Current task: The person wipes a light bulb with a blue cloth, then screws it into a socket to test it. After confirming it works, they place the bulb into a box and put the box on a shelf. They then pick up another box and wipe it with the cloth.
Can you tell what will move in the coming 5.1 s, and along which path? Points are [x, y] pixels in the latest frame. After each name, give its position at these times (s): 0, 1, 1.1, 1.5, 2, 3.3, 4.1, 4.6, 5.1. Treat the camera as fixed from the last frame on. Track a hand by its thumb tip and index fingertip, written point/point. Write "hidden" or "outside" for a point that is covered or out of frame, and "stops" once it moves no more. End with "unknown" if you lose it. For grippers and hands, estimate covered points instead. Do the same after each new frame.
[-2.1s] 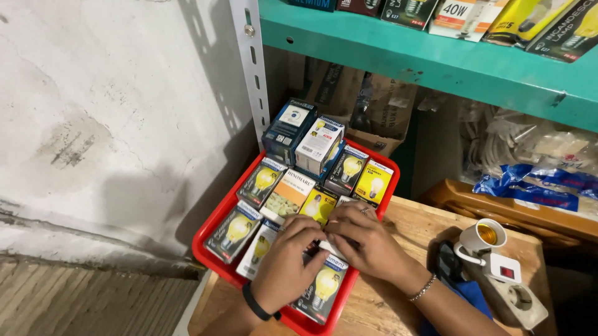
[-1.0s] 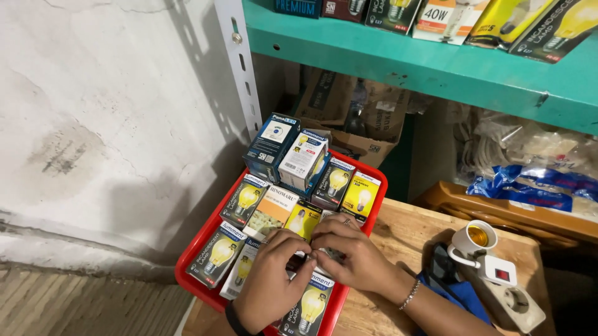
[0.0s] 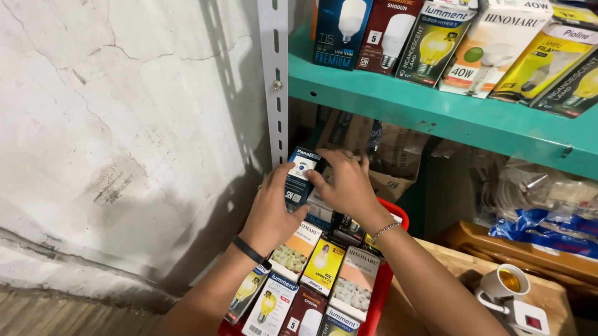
dark blue PanaLED bulb box: [300, 177] outside outside [490, 330] [474, 320] [513, 291] [498, 308] [499, 323] [519, 317]
left hand: [306, 206]/[292, 162] outside/[417, 278] outside/[428, 290] outside/[432, 296] outside/[424, 283] [466, 320]/[438, 281] [442, 307]/[434, 287] [457, 318]/[446, 292] [470, 326]/[454, 298]
right hand: [311, 172]/[317, 151] outside/[474, 301] outside/[482, 312] outside/[467, 321] outside/[480, 318] [481, 326]/[483, 311] outside/[472, 323] [486, 326]/[489, 307] outside/[469, 328]

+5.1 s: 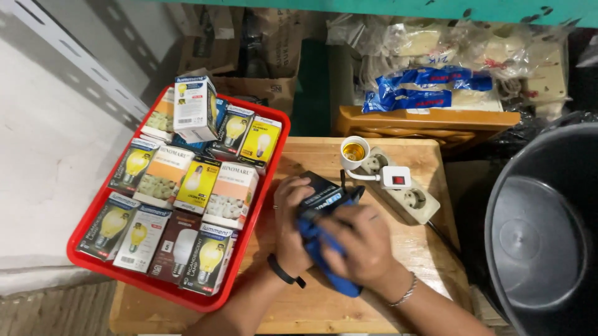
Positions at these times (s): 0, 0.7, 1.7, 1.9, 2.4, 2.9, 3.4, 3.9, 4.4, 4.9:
dark blue PanaLED bulb box: [319, 202] [312, 211] [316, 208] [308, 200] [310, 199] [308, 209] [311, 215] [314, 214] [312, 220] [309, 223]
blue cloth: [332, 250] [339, 243] [342, 251] [352, 237] [338, 252] [341, 256] [342, 249] [338, 256] [339, 248] [333, 262]
left hand: [323, 214]/[310, 193] [313, 210]/[304, 188] [310, 210]/[310, 190] [317, 216]/[294, 182] [313, 215]/[299, 175] [303, 212]/[280, 170] [302, 200]/[299, 172] [297, 198]/[298, 171] [302, 199]/[301, 172] [295, 204]/[296, 174]
right hand: [326, 241]/[320, 217] [340, 221]/[340, 197] [332, 230]/[330, 213] [369, 203]/[369, 193] [329, 223]/[328, 201] [328, 220]/[325, 203] [329, 210]/[327, 195] [319, 227]/[316, 214] [329, 216]/[327, 204] [310, 238]/[309, 227]

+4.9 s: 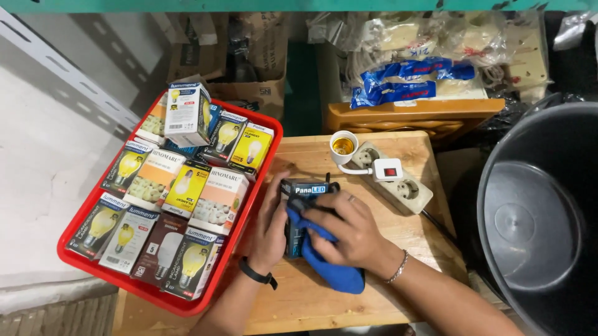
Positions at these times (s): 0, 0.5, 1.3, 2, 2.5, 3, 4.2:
dark blue PanaLED bulb box: [305, 215] [301, 212] [303, 211] [301, 193] [309, 194] [306, 203] [312, 205]
blue cloth: [331, 254] [327, 237] [331, 233] [343, 229] [342, 229] [341, 241] [347, 240]
left hand: [289, 196]/[289, 168] [295, 202]/[291, 168] [292, 196]/[293, 167] [316, 219]/[288, 171] [325, 210]/[301, 175] [312, 213]/[304, 191] [311, 231]/[299, 188]
right hand: [306, 229]/[305, 218] [314, 216]/[312, 203] [322, 201]/[317, 188] [350, 192]/[345, 183] [340, 197]/[340, 183] [321, 221]/[320, 205] [334, 202]/[333, 192]

